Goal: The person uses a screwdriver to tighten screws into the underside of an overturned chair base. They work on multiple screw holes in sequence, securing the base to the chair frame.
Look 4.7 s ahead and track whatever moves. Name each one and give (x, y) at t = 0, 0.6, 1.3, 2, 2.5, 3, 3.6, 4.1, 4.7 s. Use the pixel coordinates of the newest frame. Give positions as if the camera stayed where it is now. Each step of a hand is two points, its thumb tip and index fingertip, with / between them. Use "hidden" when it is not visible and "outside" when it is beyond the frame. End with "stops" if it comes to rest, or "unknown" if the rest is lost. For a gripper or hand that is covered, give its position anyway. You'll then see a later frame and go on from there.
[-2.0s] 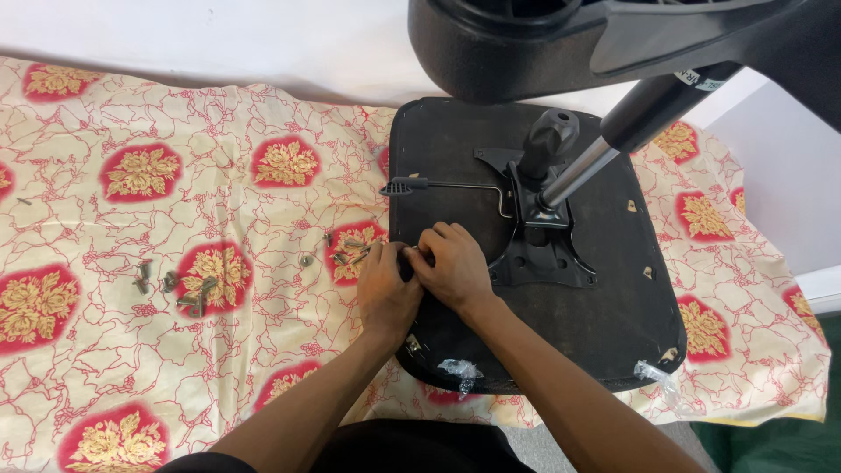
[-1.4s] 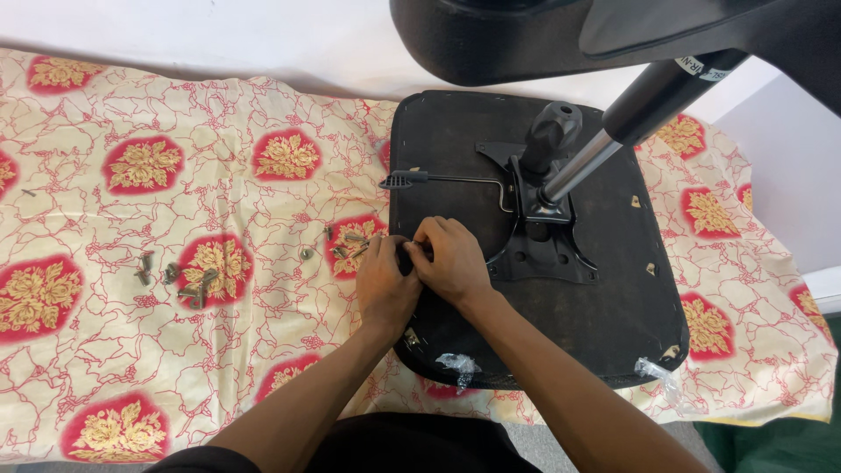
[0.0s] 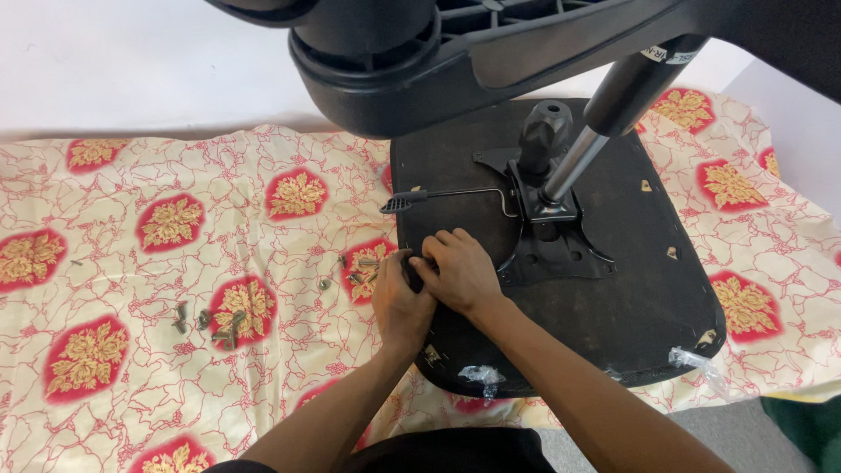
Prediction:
black-handled screwdriver: hidden (519, 358) (482, 269) (450, 213) (437, 223) (430, 216) (431, 218) (421, 220) (421, 215)
left hand: (429, 270)/(408, 251) (424, 267)/(416, 260) (431, 275)/(417, 255) (432, 267)/(424, 261) (440, 269)/(422, 255) (433, 256)/(428, 254) (438, 252)/(422, 259) (433, 259)/(425, 255) (432, 257)/(419, 263)
right hand: (414, 263)/(432, 263) (432, 267)/(459, 245) (465, 242)/(483, 210) (452, 201)/(475, 145) (425, 217)/(447, 164) (427, 216)/(426, 158) (417, 209)/(435, 160) (400, 225)/(436, 180) (411, 233)/(415, 172)

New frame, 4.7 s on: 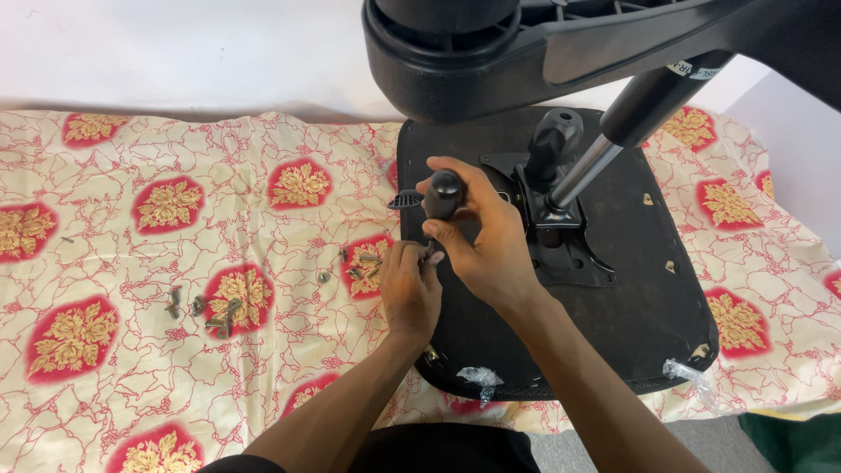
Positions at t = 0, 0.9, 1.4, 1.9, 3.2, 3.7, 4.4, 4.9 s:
right hand: (426, 226)/(434, 165) (415, 220)/(455, 194) (425, 229)/(436, 189) (429, 218)/(449, 183) (413, 232)/(440, 214) (426, 235)/(432, 211) (415, 241)/(442, 226) (431, 246)/(426, 221)

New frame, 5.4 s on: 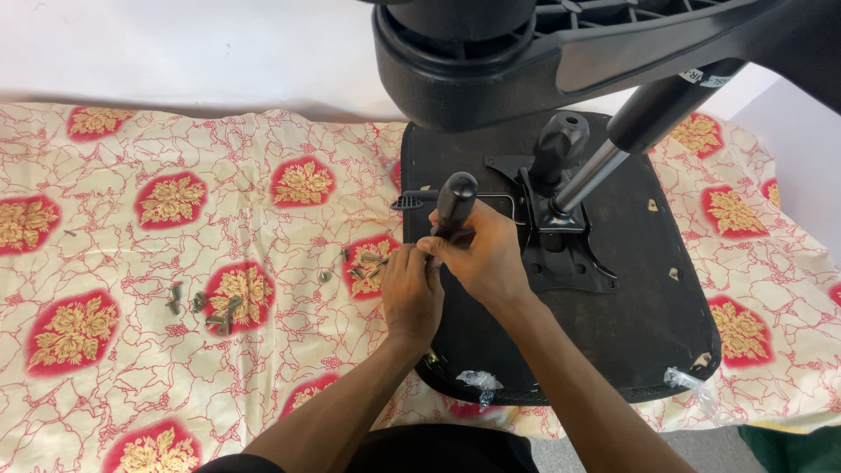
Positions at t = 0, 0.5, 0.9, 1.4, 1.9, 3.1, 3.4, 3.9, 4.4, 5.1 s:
right hand: (423, 245)/(438, 222) (424, 243)/(431, 203) (420, 240)/(441, 216) (428, 237)/(436, 213) (425, 243)/(426, 218) (429, 236)/(442, 211) (432, 231)/(432, 199) (430, 228)/(448, 201) (430, 230)/(446, 197) (429, 236)/(452, 211)

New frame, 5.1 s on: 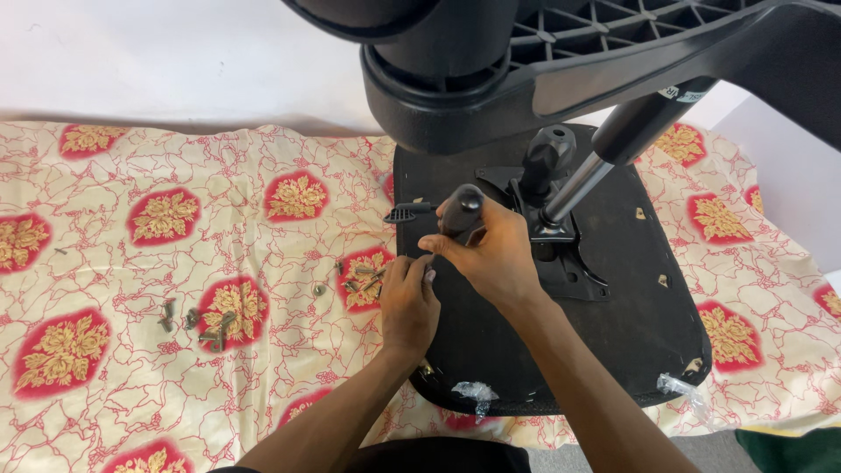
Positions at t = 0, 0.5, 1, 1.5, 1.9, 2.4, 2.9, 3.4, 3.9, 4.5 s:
right hand: (422, 246)/(445, 222) (446, 243)/(444, 198) (451, 224)/(462, 182) (440, 221)/(479, 160) (451, 227)/(472, 167) (456, 227)/(450, 167) (439, 232)/(445, 171) (437, 219)/(457, 184) (445, 233)/(462, 190) (441, 240)/(454, 199)

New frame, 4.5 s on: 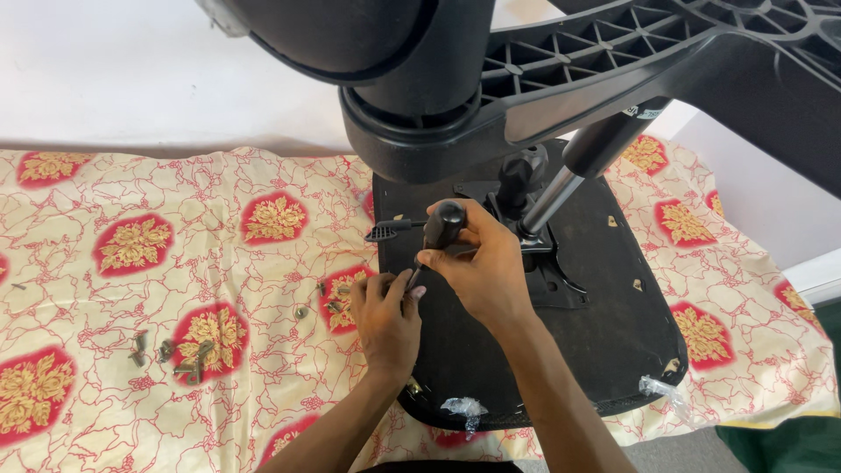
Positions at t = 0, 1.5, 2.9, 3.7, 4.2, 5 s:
right hand: (420, 257)/(431, 216) (408, 267)/(415, 233) (407, 256)/(421, 227) (397, 251)/(425, 231) (409, 240)/(428, 199) (400, 250)/(428, 224)

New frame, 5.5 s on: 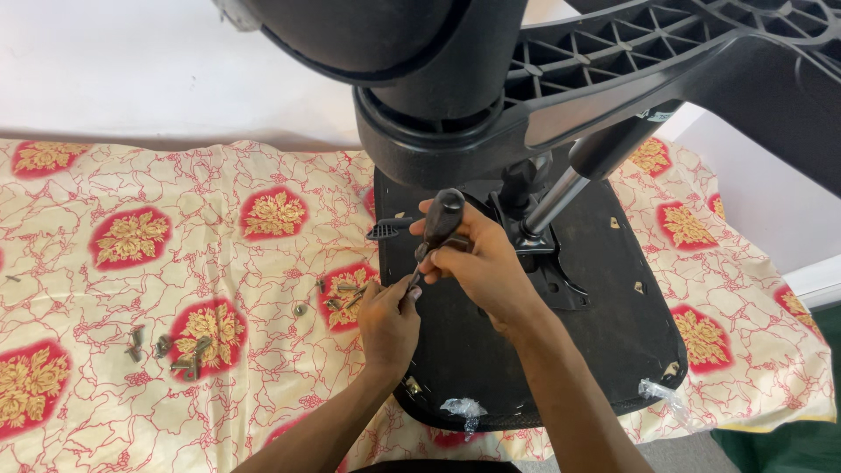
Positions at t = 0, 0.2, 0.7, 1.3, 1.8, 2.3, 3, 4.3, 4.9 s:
right hand: (433, 255)/(423, 211) (426, 246)/(428, 215) (408, 257)/(424, 208) (400, 245)/(431, 227) (420, 242)/(439, 192) (412, 246)/(427, 197) (412, 227)/(445, 212) (434, 232)/(442, 184) (412, 226)/(427, 209)

